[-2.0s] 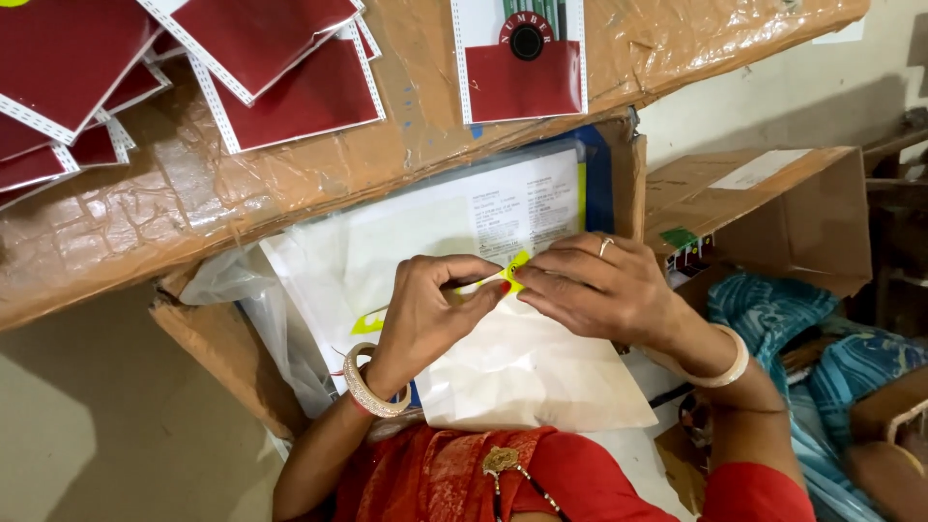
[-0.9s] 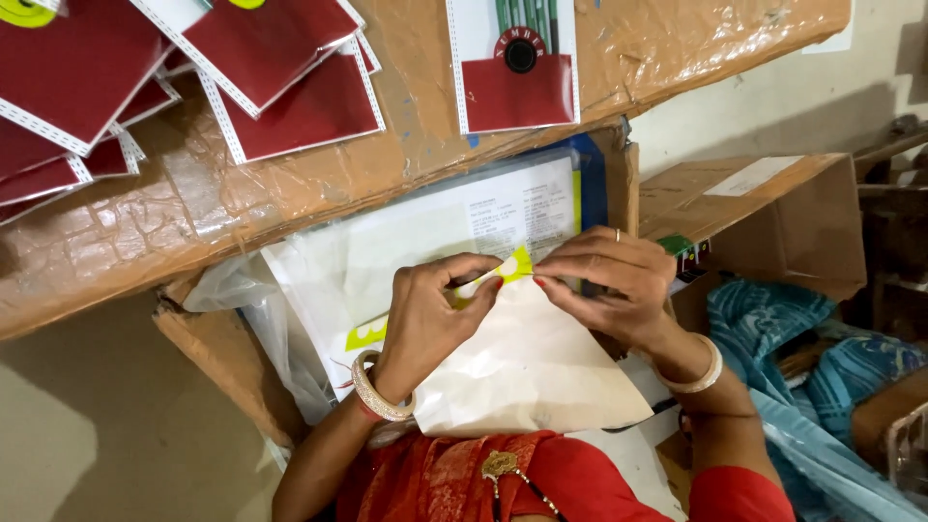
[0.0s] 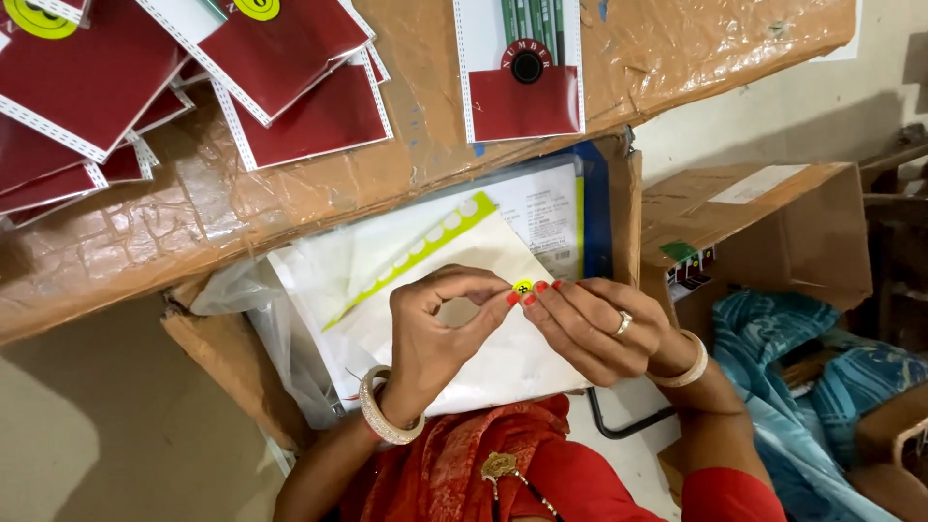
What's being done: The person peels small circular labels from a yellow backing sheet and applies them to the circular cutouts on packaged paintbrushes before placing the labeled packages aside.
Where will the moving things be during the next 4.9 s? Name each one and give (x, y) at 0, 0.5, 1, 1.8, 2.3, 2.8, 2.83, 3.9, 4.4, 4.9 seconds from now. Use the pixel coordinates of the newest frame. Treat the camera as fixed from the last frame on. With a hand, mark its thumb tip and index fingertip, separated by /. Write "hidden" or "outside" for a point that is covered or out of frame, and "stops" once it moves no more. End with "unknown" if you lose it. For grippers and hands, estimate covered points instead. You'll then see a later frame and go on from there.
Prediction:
round yellow number 8 sticker: (523, 289) (528, 296) (530, 293) (536, 96) (535, 108) (530, 109) (532, 109) (529, 92) (529, 93) (527, 84)
left hand: (508, 300)/(505, 287) (513, 306)/(509, 290) (515, 307)/(512, 283) (489, 153)/(500, 102) (482, 146)/(491, 72) (486, 149)/(497, 76) (486, 149)/(497, 77) (490, 148)/(507, 76) (489, 151)/(509, 83) (488, 151)/(507, 84)
right hand: (547, 309)/(529, 299) (547, 295)/(547, 282) (545, 297)/(544, 288) (561, 99)/(561, 97) (555, 113)/(558, 114) (551, 118)/(558, 112) (551, 119)/(558, 112) (551, 108)/(560, 106) (546, 104)/(559, 100) (569, 103)/(580, 83)

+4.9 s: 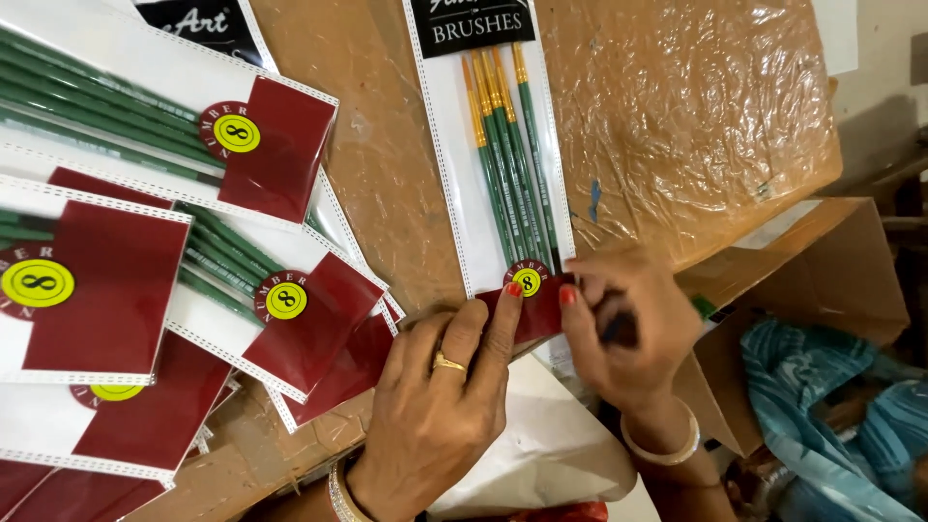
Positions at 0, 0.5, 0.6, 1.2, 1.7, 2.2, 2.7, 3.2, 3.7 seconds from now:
round yellow number 8 sticker: (526, 281) (525, 296) (534, 292) (557, 335) (499, 384) hidden hidden hidden hidden
packet of green paintbrushes: (497, 142) (497, 142) (497, 142) (528, 167) (412, 48) hidden hidden hidden hidden
white backing sheet with yellow strip: (548, 442) (548, 442) (548, 442) (548, 442) (548, 442) (548, 442) (496, 464) (760, 288) (625, 223)
left hand: (494, 348)/(506, 294) (488, 363)/(514, 306) (490, 368)/(517, 314) (526, 343)/(519, 254) outside outside (404, 493)/(362, 449) (427, 516)/(394, 481) (420, 462)/(372, 442)
right hand: (570, 281)/(580, 268) (552, 321)/(544, 282) (557, 327)/(551, 295) (582, 287)/(619, 256) (470, 384)/(413, 244) outside/(168, 517) (538, 451)/(544, 384) (824, 364)/(837, 359) (633, 272)/(635, 265)

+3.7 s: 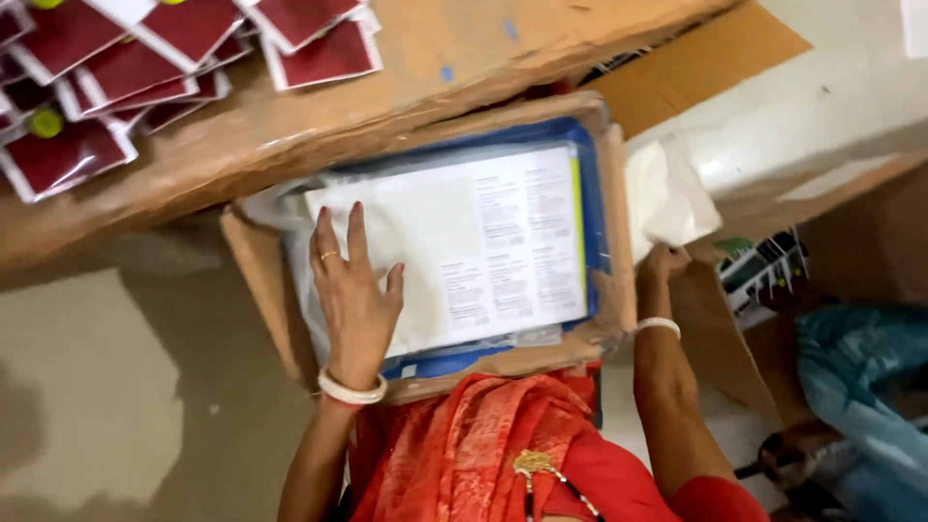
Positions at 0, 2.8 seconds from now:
clear plastic bag: (290, 239) (422, 256)
left hand: (399, 269)/(355, 207) (358, 236)/(336, 218)

